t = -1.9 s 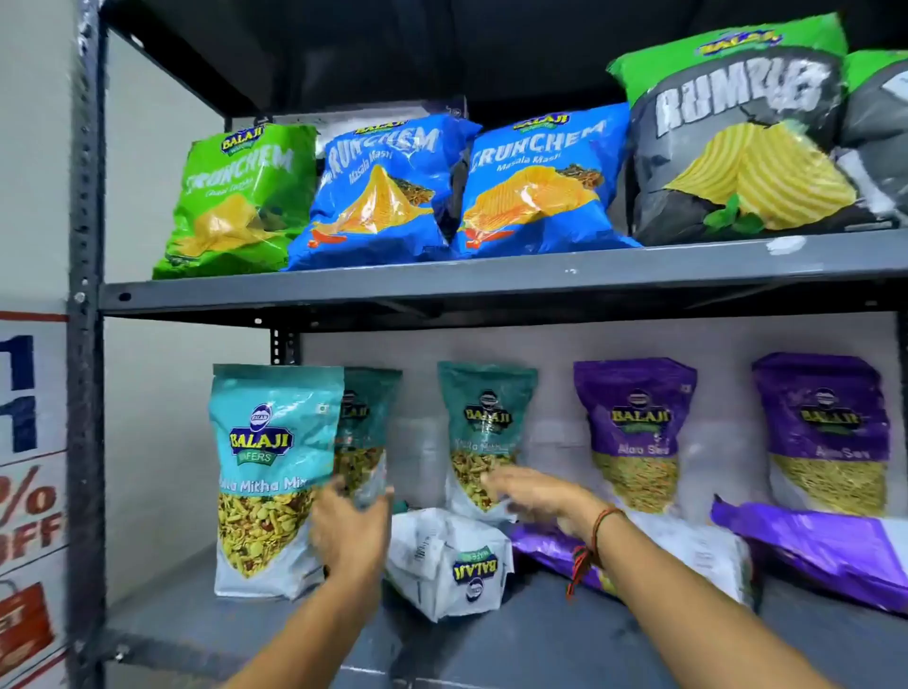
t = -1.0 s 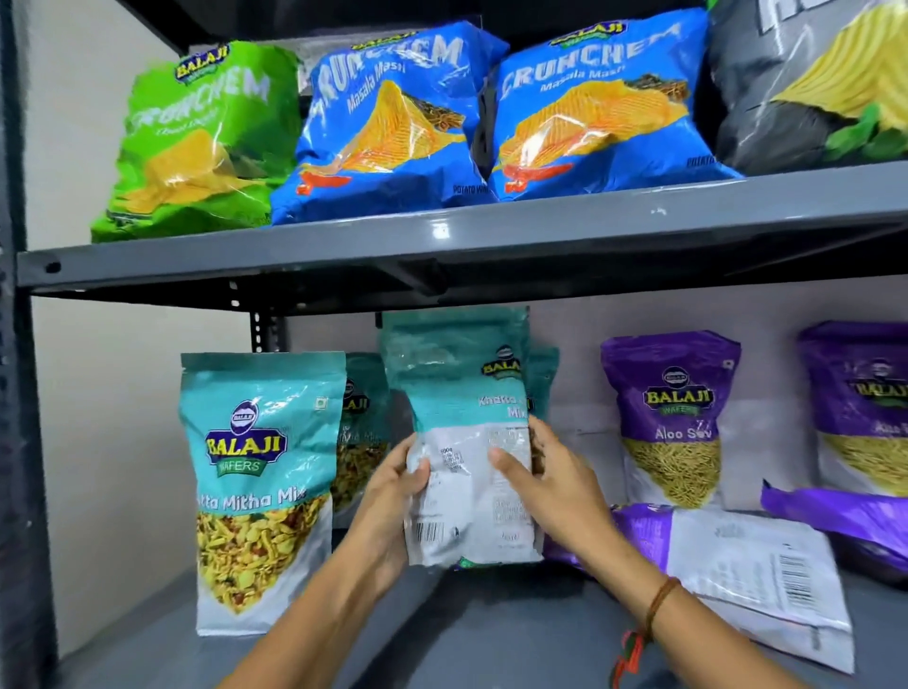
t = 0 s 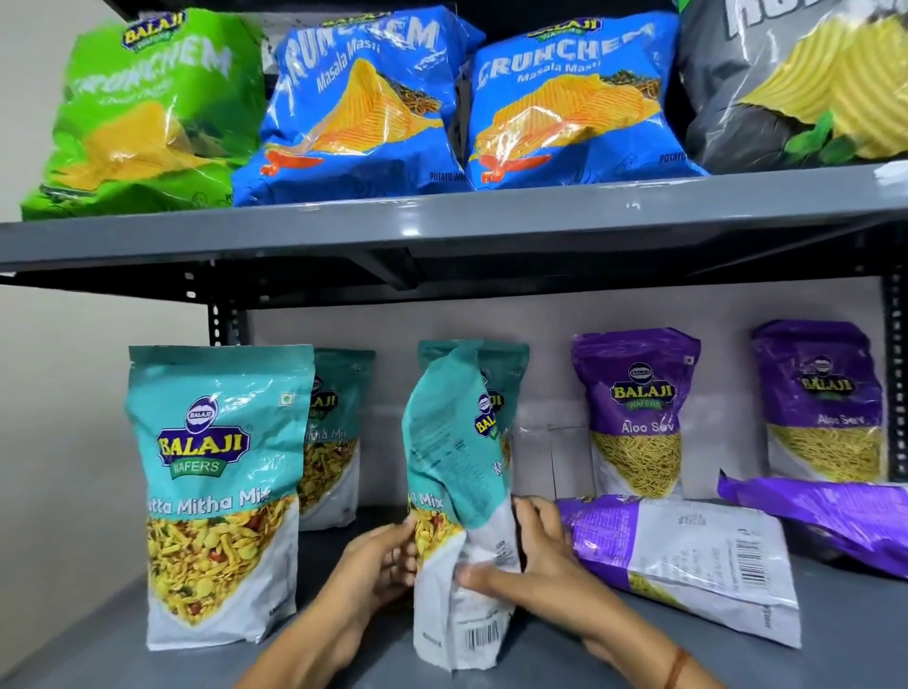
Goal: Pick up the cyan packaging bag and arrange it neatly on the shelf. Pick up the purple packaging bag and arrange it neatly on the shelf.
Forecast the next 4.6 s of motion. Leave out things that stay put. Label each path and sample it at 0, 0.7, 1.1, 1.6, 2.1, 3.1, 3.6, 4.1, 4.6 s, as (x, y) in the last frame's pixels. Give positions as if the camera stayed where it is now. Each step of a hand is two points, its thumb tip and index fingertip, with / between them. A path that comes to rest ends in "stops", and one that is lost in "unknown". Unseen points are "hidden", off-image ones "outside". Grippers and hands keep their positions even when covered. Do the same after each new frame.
cyan Balaji snack bag: (460, 504) (480, 485) (472, 482) (448, 471) stops
purple Aloo Sev bag: (674, 557) (674, 557) (674, 557) (674, 557) (670, 551) (695, 472) (698, 485) (700, 482) (694, 469)
left hand: (421, 521)/(413, 547) (465, 568)/(449, 530) (468, 591)/(431, 527) (704, 589)/(602, 522) (680, 558)/(657, 566) (600, 476)/(647, 497) (661, 476)/(644, 491) (714, 531)/(687, 518) (727, 575)/(652, 515)
right hand: (453, 577)/(488, 494) (495, 576)/(507, 514) (507, 557)/(504, 526) (661, 448)/(651, 437) (658, 500)/(662, 515) (759, 600)/(745, 509) (723, 542)/(734, 475) (750, 537)/(744, 485) (747, 542)/(726, 475)

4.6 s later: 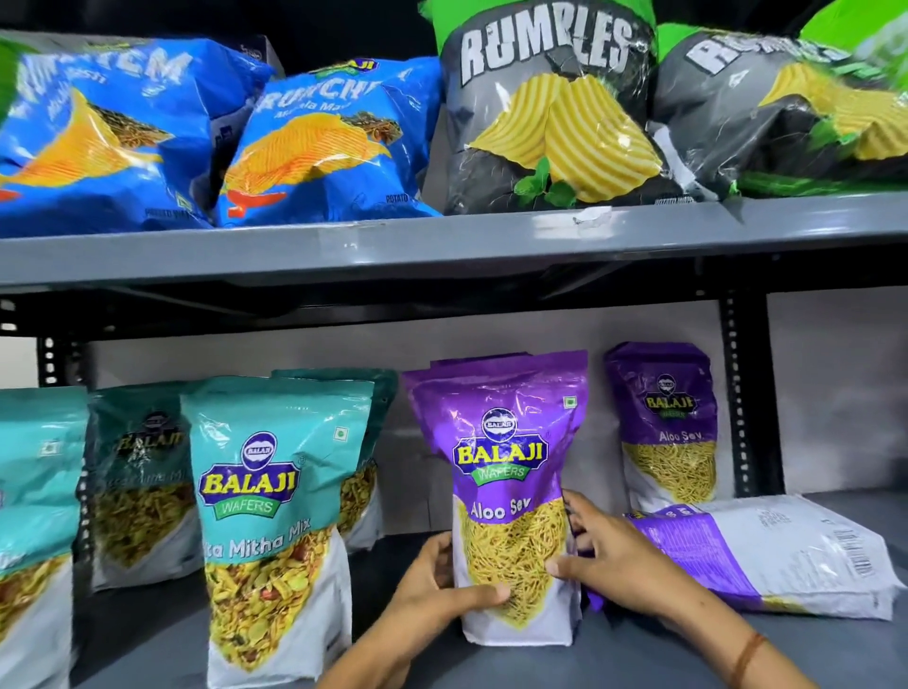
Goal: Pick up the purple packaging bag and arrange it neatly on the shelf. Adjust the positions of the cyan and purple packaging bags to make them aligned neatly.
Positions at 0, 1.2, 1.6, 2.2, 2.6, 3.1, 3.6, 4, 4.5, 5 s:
purple Aloo Sev bag: (749, 557) (749, 557) (743, 546) (761, 476) (772, 473) (771, 474) (741, 470) (742, 474) (754, 479) (766, 476)
right hand: (545, 570)/(535, 502) (767, 467)/(759, 474) (760, 506)/(780, 531) (811, 509)/(822, 482) (870, 610)/(795, 506) (821, 546)/(825, 496) (801, 543)/(786, 489) (831, 591)/(785, 520) (851, 575)/(814, 487) (613, 541)/(627, 474)

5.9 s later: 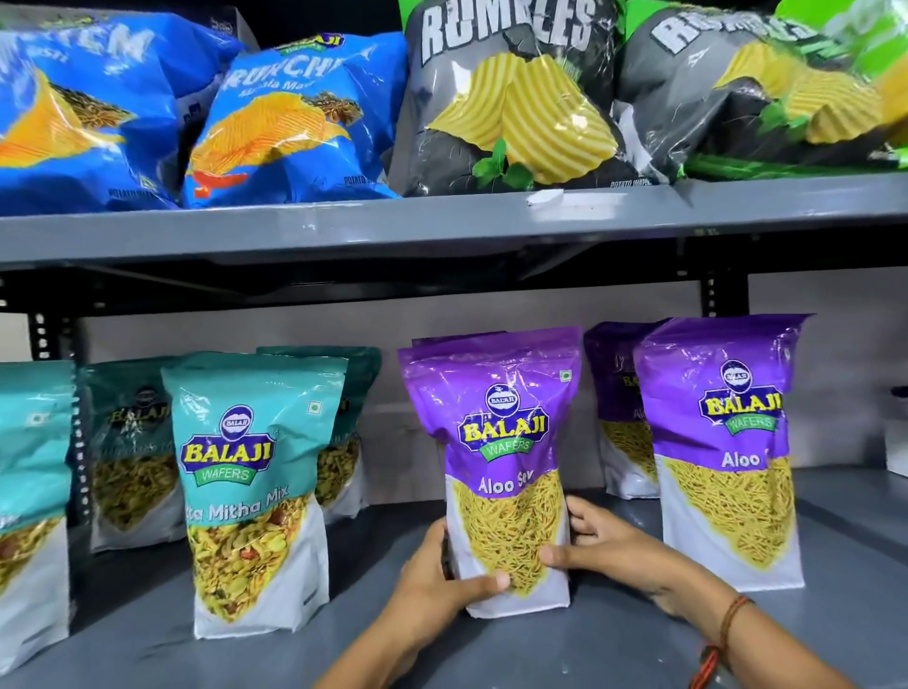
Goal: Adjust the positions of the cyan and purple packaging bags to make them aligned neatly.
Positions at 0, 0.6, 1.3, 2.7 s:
cyan Balaji snack bag: (255, 492) (255, 492) (283, 483) (241, 492)
purple Aloo Sev bag: (502, 472) (520, 464) stops
cyan Balaji snack bag: (31, 511) (31, 511) (31, 511) (95, 497)
left hand: (515, 592)/(480, 525) (234, 501)/(167, 471) (242, 619)/(247, 527) outside
right hand: (539, 562)/(530, 509) (364, 506)/(380, 439) (292, 591)/(313, 533) outside/(42, 578)

